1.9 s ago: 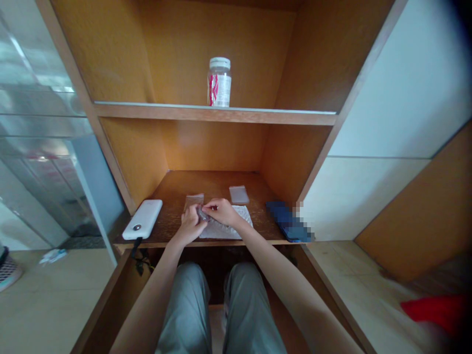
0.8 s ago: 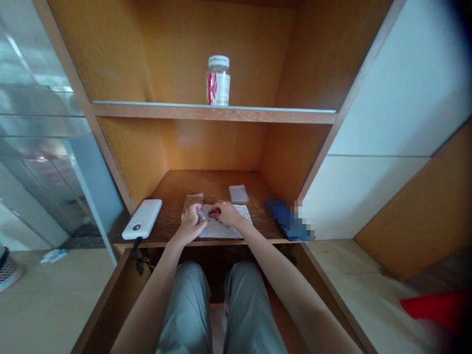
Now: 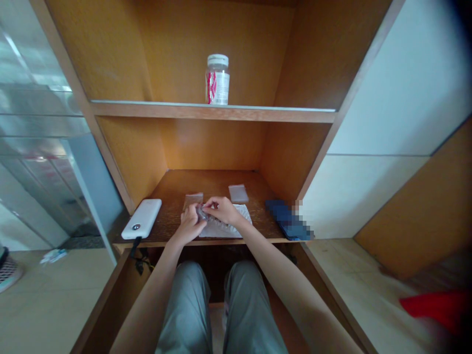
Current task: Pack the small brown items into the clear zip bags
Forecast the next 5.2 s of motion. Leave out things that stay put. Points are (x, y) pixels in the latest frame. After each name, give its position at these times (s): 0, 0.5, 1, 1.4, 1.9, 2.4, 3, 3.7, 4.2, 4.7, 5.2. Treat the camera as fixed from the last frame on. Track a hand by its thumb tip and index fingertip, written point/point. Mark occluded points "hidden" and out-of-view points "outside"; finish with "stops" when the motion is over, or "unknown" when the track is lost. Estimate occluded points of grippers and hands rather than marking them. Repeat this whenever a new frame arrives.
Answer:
small clear zip bag: (201, 213) (201, 213) (201, 213) (201, 213) (202, 213) (201, 212) (200, 204) (209, 198) (206, 205) (207, 211) (208, 217)
left hand: (203, 220)/(201, 207) (203, 220)/(202, 207) (203, 220)/(202, 207) (203, 221)/(202, 208) (203, 221)/(202, 208) (204, 221)/(201, 208) (204, 211)/(198, 198) (216, 200)/(207, 196) (205, 208)/(203, 207) (203, 210)/(201, 211) (204, 210)/(202, 211)
right hand: (205, 209)/(205, 210) (206, 207)/(204, 210) (214, 214)/(217, 216) (212, 216)/(217, 213) (214, 214)/(217, 212) (208, 204)/(207, 210) (224, 201)/(221, 207) (214, 210)/(214, 212) (217, 209)/(215, 213) (215, 209)/(213, 208) (214, 211)/(213, 214)

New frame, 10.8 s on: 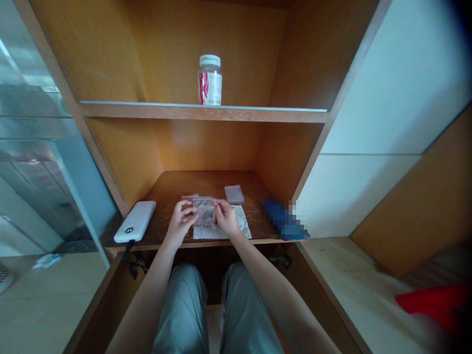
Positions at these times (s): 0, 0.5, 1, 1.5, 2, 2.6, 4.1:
small clear zip bag: (204, 211) (189, 191) (192, 199) (192, 200) (192, 200) (188, 201) (188, 201)
left hand: (198, 215)/(195, 204) (191, 195)/(187, 191) (192, 203)/(190, 197) (192, 204)/(192, 198) (189, 200)/(190, 196) (198, 208)/(199, 214) (201, 212)/(202, 218)
right hand: (215, 204)/(211, 205) (216, 205)/(211, 203) (215, 205)/(209, 202) (214, 205)/(209, 202) (214, 205)/(209, 203) (213, 205)/(209, 206) (230, 197)/(236, 191)

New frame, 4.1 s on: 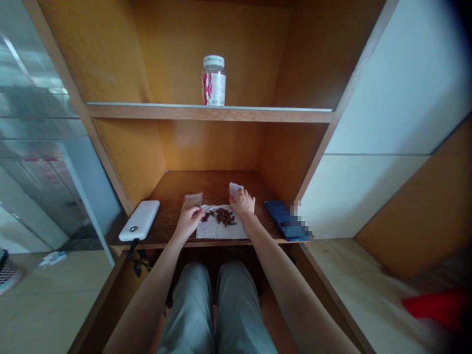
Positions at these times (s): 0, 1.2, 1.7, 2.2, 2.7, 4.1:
small clear zip bag: (236, 191) (233, 190) (219, 197) (222, 199) (218, 201) (219, 201)
left hand: (204, 212)/(205, 217) (196, 205)/(194, 203) (206, 202)/(201, 195) (209, 202)/(213, 202) (223, 202)/(222, 202) (219, 205)/(218, 207)
right hand: (232, 197)/(239, 191) (228, 195)/(229, 196) (220, 206)/(217, 205) (225, 204)/(222, 205) stops

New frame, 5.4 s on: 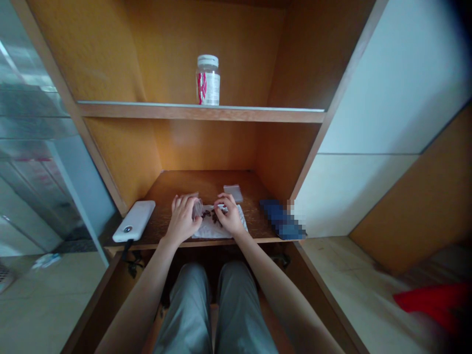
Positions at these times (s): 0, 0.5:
right hand: (219, 207)/(215, 206) (211, 213)/(208, 213)

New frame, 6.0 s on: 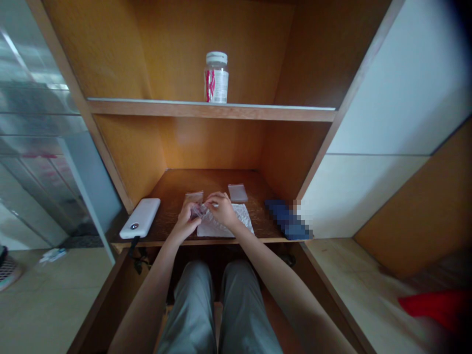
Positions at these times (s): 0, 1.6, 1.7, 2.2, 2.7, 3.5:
right hand: (207, 204)/(204, 205) (211, 204)/(208, 205) (218, 208)/(217, 210) (230, 222)/(230, 225) (223, 224)/(228, 223) (226, 217)/(227, 219)

